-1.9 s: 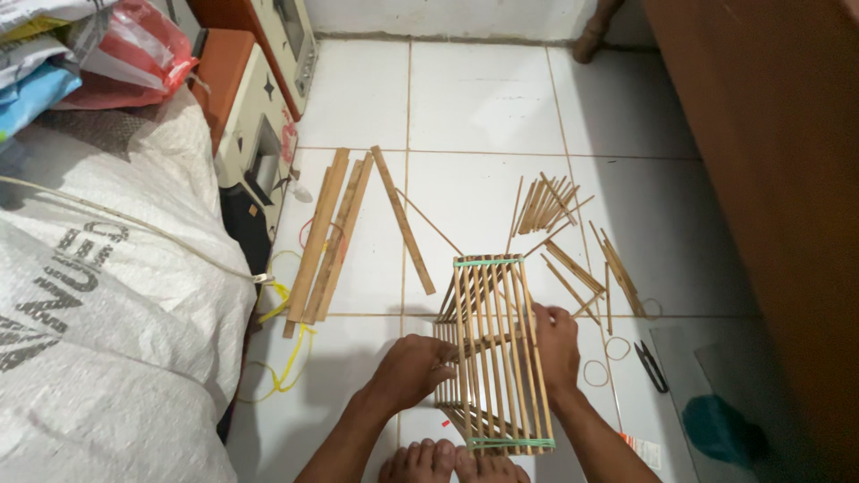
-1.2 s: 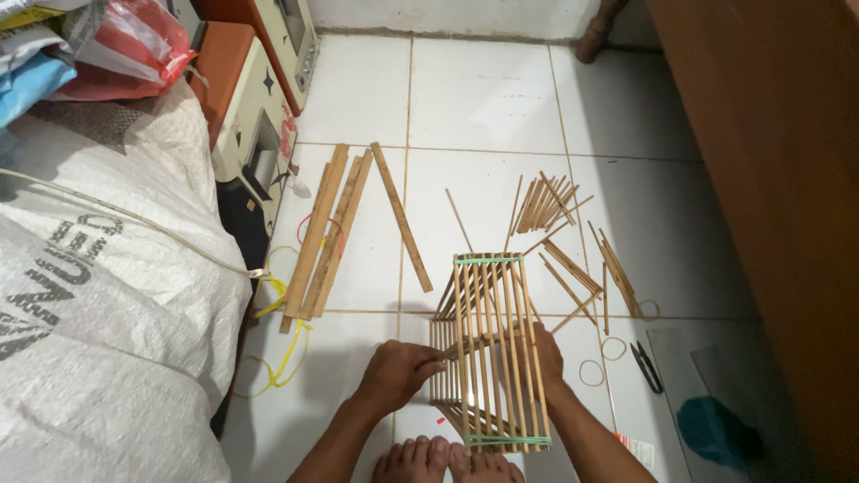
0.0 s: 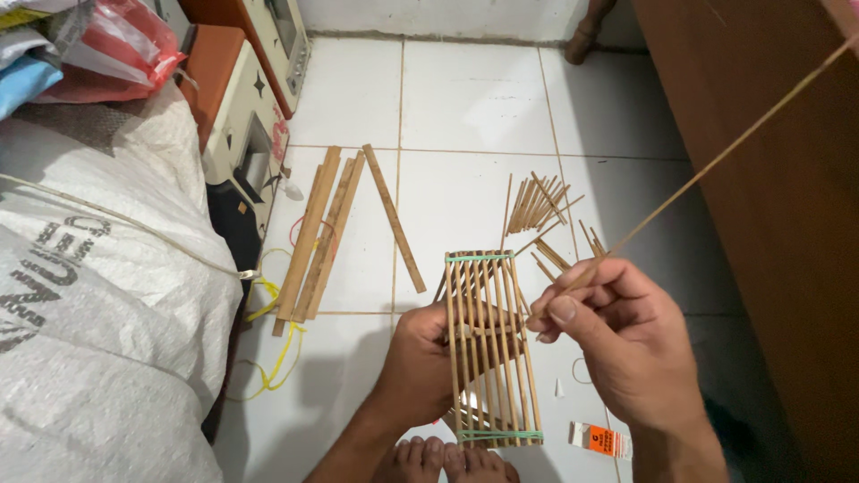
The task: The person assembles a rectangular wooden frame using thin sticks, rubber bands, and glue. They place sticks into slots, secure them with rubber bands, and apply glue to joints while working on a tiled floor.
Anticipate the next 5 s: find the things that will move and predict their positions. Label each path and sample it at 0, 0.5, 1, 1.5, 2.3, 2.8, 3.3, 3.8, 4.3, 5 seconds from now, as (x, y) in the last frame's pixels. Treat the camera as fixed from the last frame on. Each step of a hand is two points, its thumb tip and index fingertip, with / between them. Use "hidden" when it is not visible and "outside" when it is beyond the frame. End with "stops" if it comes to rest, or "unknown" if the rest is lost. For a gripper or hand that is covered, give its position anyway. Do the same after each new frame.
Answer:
long thin bamboo strip: (698, 177) (697, 193) (713, 296) (702, 205) (685, 210) (641, 184) (666, 193) (707, 244) (665, 244) (656, 237)
left hand: (502, 348)/(504, 331) (503, 344)/(506, 336) (415, 320)/(414, 283) (526, 316)/(525, 300) (504, 324)/(493, 329) (483, 330)/(475, 324) (480, 318)/(463, 330) (492, 325)/(483, 335) (421, 338)/(406, 304) (491, 339)/(495, 325)
right hand: (563, 299)/(563, 290) (567, 301)/(563, 287) (591, 291)/(586, 287) (575, 286)/(569, 271) (548, 304)/(558, 292) (517, 312)/(521, 300) (497, 324)/(503, 310) (547, 309)/(546, 298) (567, 300)/(569, 295) (547, 313)/(547, 308)

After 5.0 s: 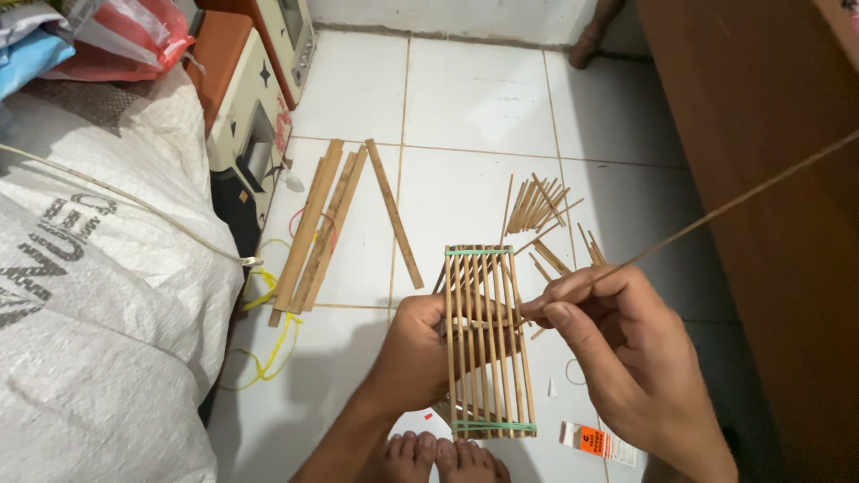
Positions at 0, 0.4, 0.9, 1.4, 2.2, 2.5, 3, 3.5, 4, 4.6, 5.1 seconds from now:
long thin bamboo strip: (671, 239) (664, 231) (681, 287) (683, 268) (675, 257) (667, 244) (645, 265) (646, 273) (568, 294) (569, 303) (547, 306)
left hand: (500, 335)/(503, 322) (503, 337)/(510, 330) (502, 340)/(507, 326) (500, 340)/(497, 324) (489, 343)/(486, 334) (488, 348)/(484, 340) (486, 348)/(482, 339) (481, 350)/(481, 346) (480, 351)/(487, 346) (480, 359)/(487, 342) (478, 347)/(480, 344)
right hand: (559, 310)/(559, 305) (532, 328)/(539, 312) (549, 330)/(551, 310) (556, 324)/(559, 312) (539, 323)/(544, 312) (534, 326)/(539, 318) (543, 327)/(537, 304) (564, 321)/(572, 314) (535, 332)/(541, 324) (552, 327)/(557, 321) (482, 359)/(481, 347)

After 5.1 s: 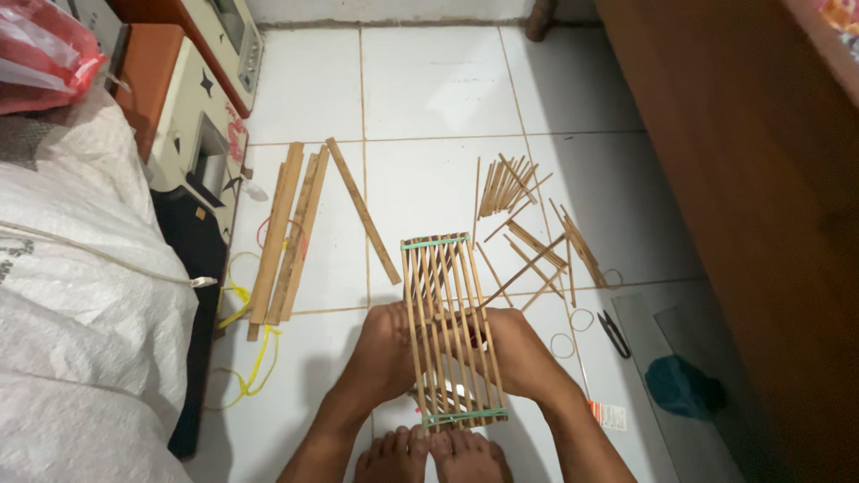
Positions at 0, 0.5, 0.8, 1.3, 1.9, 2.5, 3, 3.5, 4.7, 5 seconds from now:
long thin bamboo strip: (507, 284) (505, 284) (468, 313) hidden hidden hidden hidden hidden hidden hidden
right hand: (448, 345)/(447, 334) (457, 336)/(448, 334) (442, 341)/(439, 343) (444, 335)/(439, 340) (440, 348)/(434, 352) (439, 341)/(435, 340) (485, 309)/(475, 292) (481, 320)/(481, 306) (477, 331)/(475, 314) (479, 332)/(481, 319)

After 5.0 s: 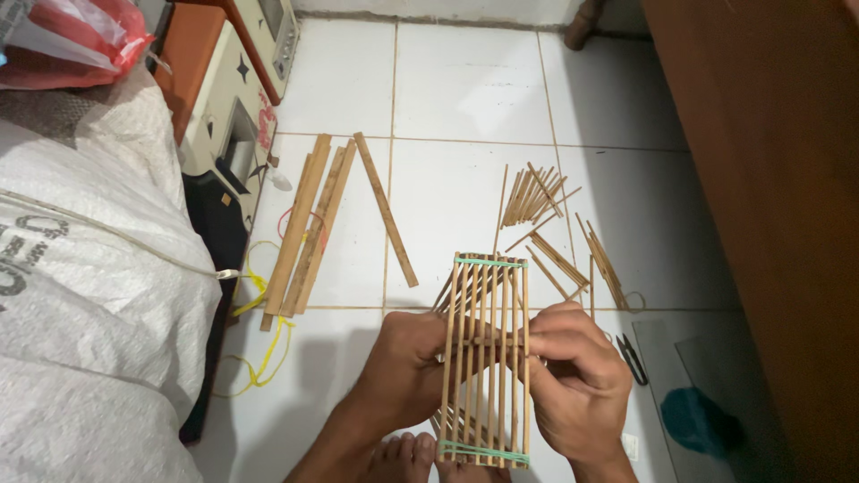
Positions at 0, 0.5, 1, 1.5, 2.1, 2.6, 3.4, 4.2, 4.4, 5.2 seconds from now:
wooden stick frame with green rubber bands: (483, 358) (491, 355) (503, 311) (495, 333) (497, 363) (501, 369) (486, 351) (489, 350) (492, 350) (486, 341)
left hand: (489, 353)/(489, 339) (495, 352)/(495, 340) (465, 404)/(433, 260) (484, 404)/(435, 270) (486, 433)/(442, 317) (488, 432)/(447, 327) (484, 415)/(429, 328) (484, 411)/(430, 325) (484, 412)/(433, 323) (471, 400)/(427, 314)
right hand: (514, 355)/(519, 343) (519, 352)/(522, 338) (520, 335)/(539, 326) (505, 359)/(525, 353) (466, 367)/(505, 317) (460, 370)/(502, 328) (501, 375)/(516, 371) (502, 379)/(517, 372) (500, 379)/(513, 375) (495, 374)/(510, 367)

